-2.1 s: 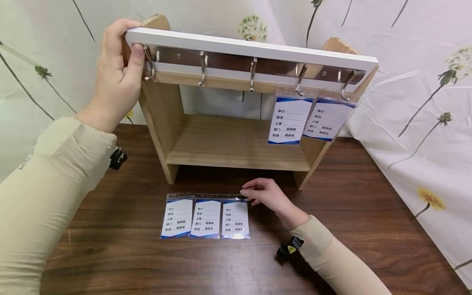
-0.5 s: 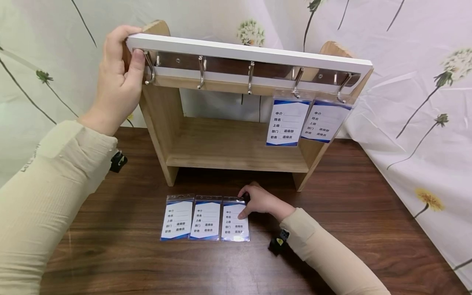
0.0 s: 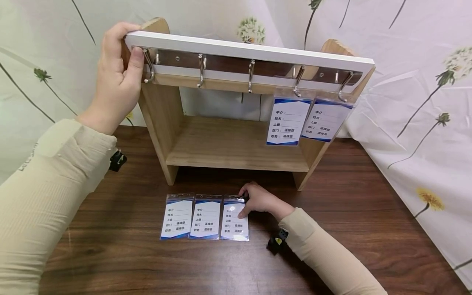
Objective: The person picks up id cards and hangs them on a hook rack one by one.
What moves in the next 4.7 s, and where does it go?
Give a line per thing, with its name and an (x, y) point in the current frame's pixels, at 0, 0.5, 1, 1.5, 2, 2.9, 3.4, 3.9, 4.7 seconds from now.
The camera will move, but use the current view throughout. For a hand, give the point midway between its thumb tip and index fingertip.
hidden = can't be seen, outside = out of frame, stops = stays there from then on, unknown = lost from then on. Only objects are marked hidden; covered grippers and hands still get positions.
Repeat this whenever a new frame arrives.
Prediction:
blue and white ID card: (235, 220) (235, 219) (238, 214) (238, 209) (237, 199) (244, 161) (248, 142) (247, 128) (246, 124)
right hand: (229, 206) (229, 205) (230, 200) (230, 192) (232, 181) (244, 137) (245, 118) (246, 101) (245, 95)

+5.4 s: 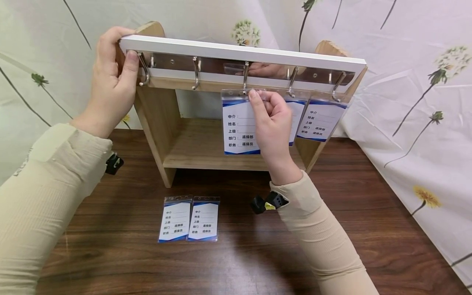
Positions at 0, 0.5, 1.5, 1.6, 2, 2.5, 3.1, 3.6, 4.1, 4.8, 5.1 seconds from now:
right hand: (241, 95) (240, 95) (241, 99) (241, 103) (243, 114) (243, 130) (245, 145) (227, 161) (208, 178) (204, 196) (202, 199)

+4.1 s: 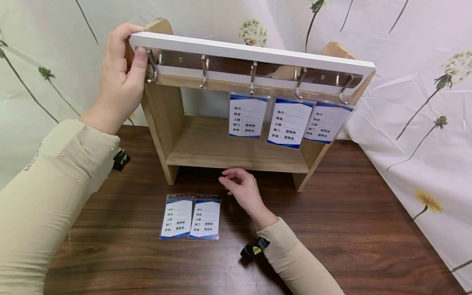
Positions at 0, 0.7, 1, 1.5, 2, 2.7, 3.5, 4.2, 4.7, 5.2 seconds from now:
blue and white ID card: (206, 217) (206, 217) (206, 217) (207, 216) (209, 217) (208, 216) (212, 207) (209, 187) (212, 173) (210, 156)
right hand: (212, 177) (206, 194) (205, 197) (204, 203) (205, 206) (207, 207) (208, 196) (202, 170) (203, 155) (203, 135)

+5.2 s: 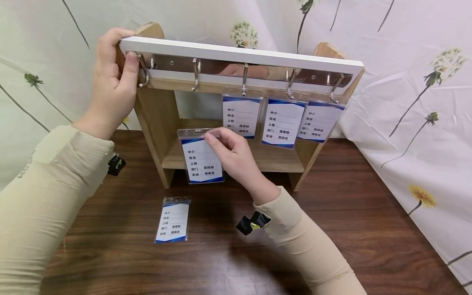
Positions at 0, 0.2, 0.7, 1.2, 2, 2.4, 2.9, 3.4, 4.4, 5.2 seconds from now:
blue and white ID card: (202, 158) (201, 150) (197, 131) (195, 121) (196, 121) (196, 121) (196, 119) (197, 119) (198, 114) (197, 114)
right hand: (196, 137) (195, 130) (192, 109) (190, 98) (190, 95) (189, 92) (189, 91) (190, 88) (191, 120) (193, 130)

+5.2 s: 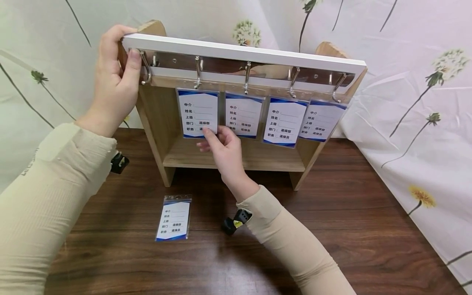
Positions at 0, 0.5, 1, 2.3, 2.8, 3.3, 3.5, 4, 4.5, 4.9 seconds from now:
blue and white ID card: (173, 219) (173, 219) (173, 219) (173, 219) (173, 219) (175, 218) (178, 218) (182, 211) (177, 201) (176, 192)
right hand: (194, 129) (193, 144) (182, 168) (176, 201) (175, 205) (176, 206) (177, 205) (180, 196) (171, 184) (168, 174)

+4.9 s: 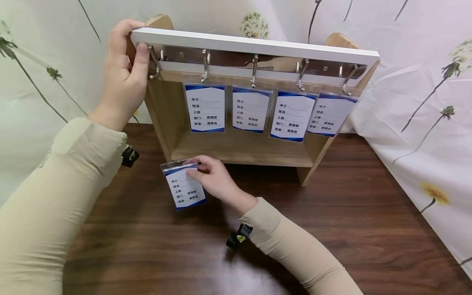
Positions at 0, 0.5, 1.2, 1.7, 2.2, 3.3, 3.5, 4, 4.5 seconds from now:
blue and white ID card: (184, 185) (183, 176) (184, 156) (181, 142) (173, 127) (160, 111) stops
right hand: (176, 168) (177, 158) (178, 136) (173, 123) (165, 107) (150, 85) (149, 83) stops

